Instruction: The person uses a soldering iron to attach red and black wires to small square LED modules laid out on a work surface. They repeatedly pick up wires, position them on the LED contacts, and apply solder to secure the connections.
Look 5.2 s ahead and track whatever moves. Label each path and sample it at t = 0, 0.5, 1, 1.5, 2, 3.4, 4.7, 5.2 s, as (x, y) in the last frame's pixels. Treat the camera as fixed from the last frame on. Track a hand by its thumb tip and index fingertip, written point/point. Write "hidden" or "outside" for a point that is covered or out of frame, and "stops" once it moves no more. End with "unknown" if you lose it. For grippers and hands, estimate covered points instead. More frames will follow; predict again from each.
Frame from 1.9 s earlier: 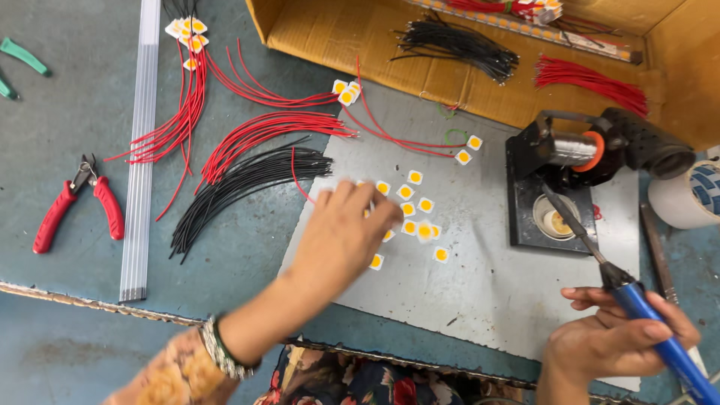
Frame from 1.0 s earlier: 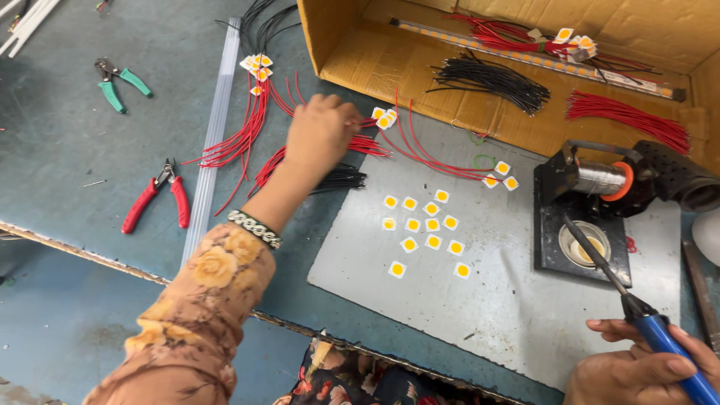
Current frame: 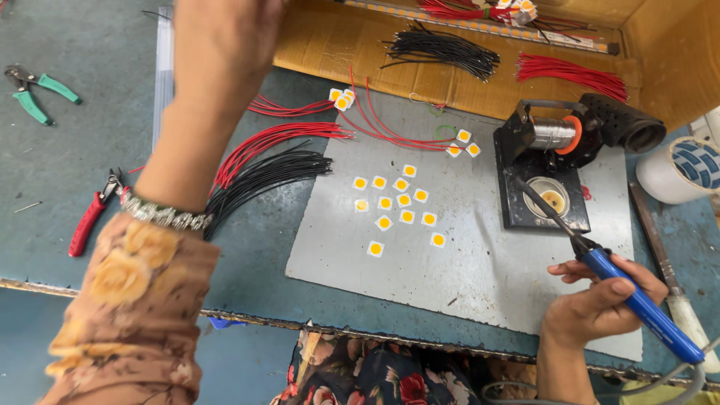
blue soldering iron: (608, 270) (590, 268) (574, 278) (463, 257) (426, 251) (417, 258) (571, 259) (601, 283)
red wire: (288, 166) (295, 226) (287, 232) (273, 248) (271, 247) (271, 255) (272, 255) (286, 250)
square LED module: (375, 249) (375, 249) (375, 249) (375, 249) (375, 249) (375, 249) (375, 249) (390, 267)
left hand: (270, 6)/outside (366, 242)/(367, 233) (358, 248)/(355, 240) (355, 255)/(350, 250) (354, 256)/(350, 248) (357, 256)/(350, 252) (359, 255)/(352, 251) (371, 278)/(366, 270)
right hand: (622, 286)/(616, 268) (638, 286)/(602, 261) (630, 297)/(610, 271) (475, 268)/(479, 240) (414, 260)/(428, 237) (406, 271)/(421, 243) (593, 291)/(584, 264) (626, 313)/(626, 288)

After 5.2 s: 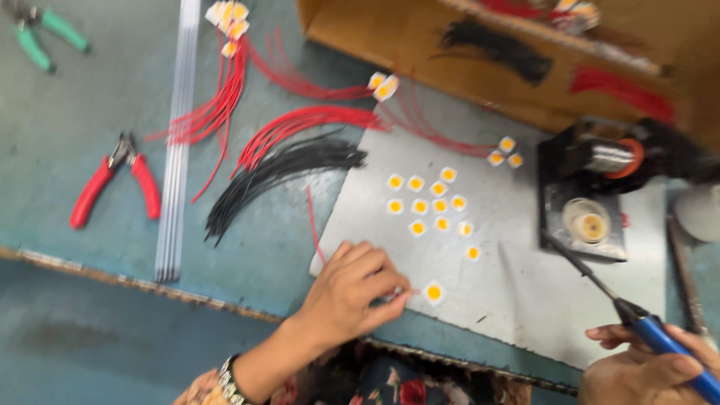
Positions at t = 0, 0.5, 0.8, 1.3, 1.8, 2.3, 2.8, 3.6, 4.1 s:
blue soldering iron: (646, 328) (638, 338) (636, 339) (610, 332) (623, 332) (635, 335) (632, 335) (629, 347) (621, 345)
red wire: (325, 263) (372, 15) (420, 120) (420, 131) stops
square LED module: (434, 292) (522, 57) (500, 143) stops
red wire: hidden hidden hidden hidden (306, 101) (358, 180) (350, 251) (387, 245) (386, 268)
left hand: (407, 299)/(403, 290) (498, 59)/(498, 45) (508, 139)/(508, 132) (357, 106)/(355, 99) (351, 93)/(349, 95) (409, 223)/(412, 210) (437, 265)/(433, 252) (453, 269)/(457, 261) (459, 295)/(454, 286)
right hand: (679, 369)/(669, 336) (680, 368)/(651, 337) (671, 370)/(643, 337) (667, 358)/(651, 333) (665, 370)/(645, 339) (674, 366)/(644, 336) (672, 366)/(641, 334) (670, 374)/(638, 342) (673, 377)/(632, 339)

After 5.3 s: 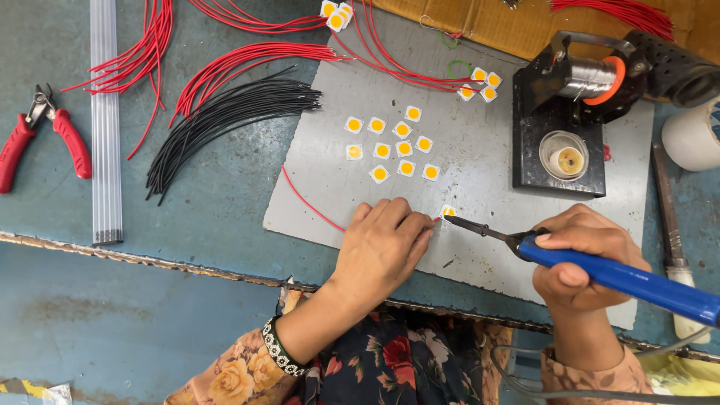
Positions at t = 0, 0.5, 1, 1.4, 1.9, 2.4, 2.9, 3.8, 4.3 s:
blue soldering iron: (568, 260) (557, 255) (551, 253) (540, 257) (531, 260) (542, 256) (535, 253) (599, 264) (628, 283)
red wire: (342, 230) (340, 229) (341, 229) (340, 229) (339, 230) (339, 231) (339, 230) (339, 230) (309, 218)
square LED module: (449, 213) (449, 213) (449, 213) (449, 213) (449, 213) (449, 213) (449, 213) (449, 213) (436, 201)
left hand: (428, 235)/(427, 225) (427, 235)/(425, 226) (426, 236)/(423, 225) (426, 235)/(422, 224) (425, 233)/(419, 227) (424, 234)/(416, 227) (425, 233)/(417, 226) (425, 233)/(419, 227) (414, 220)/(413, 207)
right hand: (566, 274)/(558, 229) (553, 265)/(549, 224) (534, 260)/(534, 223) (520, 263)/(517, 230) (502, 267)/(507, 232) (532, 262)/(528, 227) (515, 256)/(514, 224) (666, 277)/(640, 246) (686, 313)/(629, 283)

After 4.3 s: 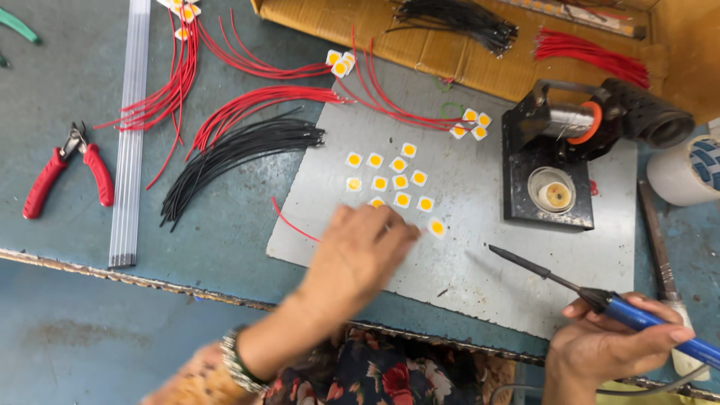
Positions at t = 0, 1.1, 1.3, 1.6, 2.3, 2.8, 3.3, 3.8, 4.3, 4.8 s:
blue soldering iron: (624, 312) (623, 322) (614, 316) (605, 311) (608, 308) (567, 262) (512, 206) (516, 216) (517, 219) (498, 228)
red wire: (318, 240) (398, 109) stops
square LED module: (436, 227) (480, 126) stops
red wire: hidden hidden hidden (271, 90) (278, 144) (275, 230) (280, 228) (287, 245) (288, 221) (287, 223)
left hand: (414, 244)/(413, 232) (415, 180)/(430, 164) (423, 194)/(437, 178) (317, 85)/(316, 69) (348, 185)/(352, 176) (355, 230)/(353, 223) (357, 223)/(356, 213) (364, 244)/(361, 237) (360, 220)/(365, 212) (360, 237)/(363, 225)
right hand: (680, 342)/(626, 313) (680, 360)/(627, 322) (663, 363)/(623, 320) (653, 352)/(627, 316) (656, 353)/(627, 315) (645, 287)/(595, 255) (572, 207)/(535, 202) (572, 225)/(541, 217) (570, 226)/(537, 214) (541, 230)/(522, 209)

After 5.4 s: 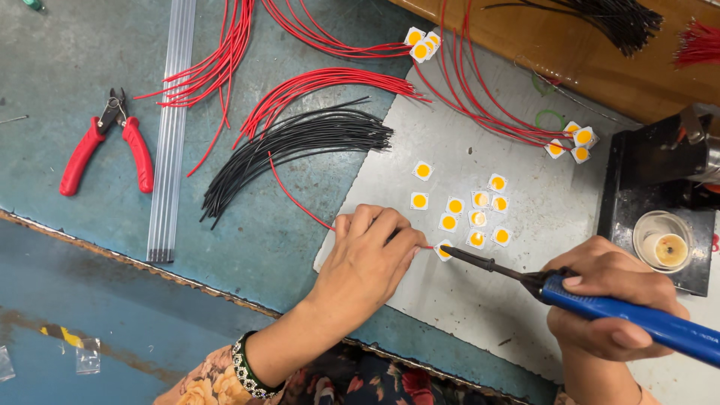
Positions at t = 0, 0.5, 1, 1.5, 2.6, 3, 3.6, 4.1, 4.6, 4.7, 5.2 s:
blue soldering iron: (579, 299) (567, 303) (555, 308) (531, 318) (713, 291) (710, 292) outside (712, 180) outside outside (559, 363)
right hand: (632, 323)/(603, 276) (599, 325)/(577, 277) (568, 331)/(555, 275) (514, 336)/(511, 280) outside outside (702, 167)/(716, 171) (697, 161)/(706, 164) outside outside (562, 377)/(583, 341)

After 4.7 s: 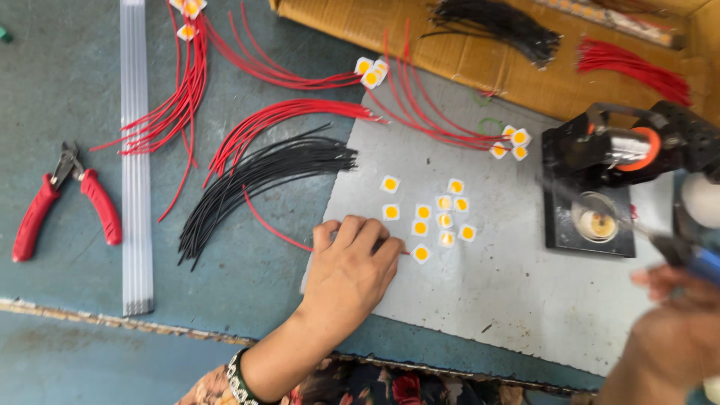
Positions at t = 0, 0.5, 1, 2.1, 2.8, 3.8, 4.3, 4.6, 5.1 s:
blue soldering iron: (675, 250) (533, 335) (515, 326) (506, 326) (514, 323) (643, 309) (648, 325) (645, 330) (633, 331)
red wire: (308, 249) (313, 252) (313, 253) (313, 254) (314, 252) (311, 250) (326, 261) outside (413, 88)
square LED module: (421, 253) (421, 253) (421, 253) (421, 253) (421, 253) (421, 253) (451, 307) (436, 29) (514, 108)
left hand: (395, 261)/(396, 251) (395, 263)/(396, 252) (396, 264)/(395, 253) (398, 264)/(395, 251) (398, 262)/(396, 250) (395, 260)/(394, 249) (418, 297)/(426, 287) (338, 53)/(354, 46) (489, 105)/(494, 101)
right hand: (687, 271)/(675, 250) (538, 347)/(548, 311) (519, 348)/(520, 305) (495, 345)/(506, 300) (508, 341)/(514, 299) (699, 324)/(643, 310) (677, 373)/(653, 325) (693, 381)/(653, 333) (681, 371)/(639, 326)

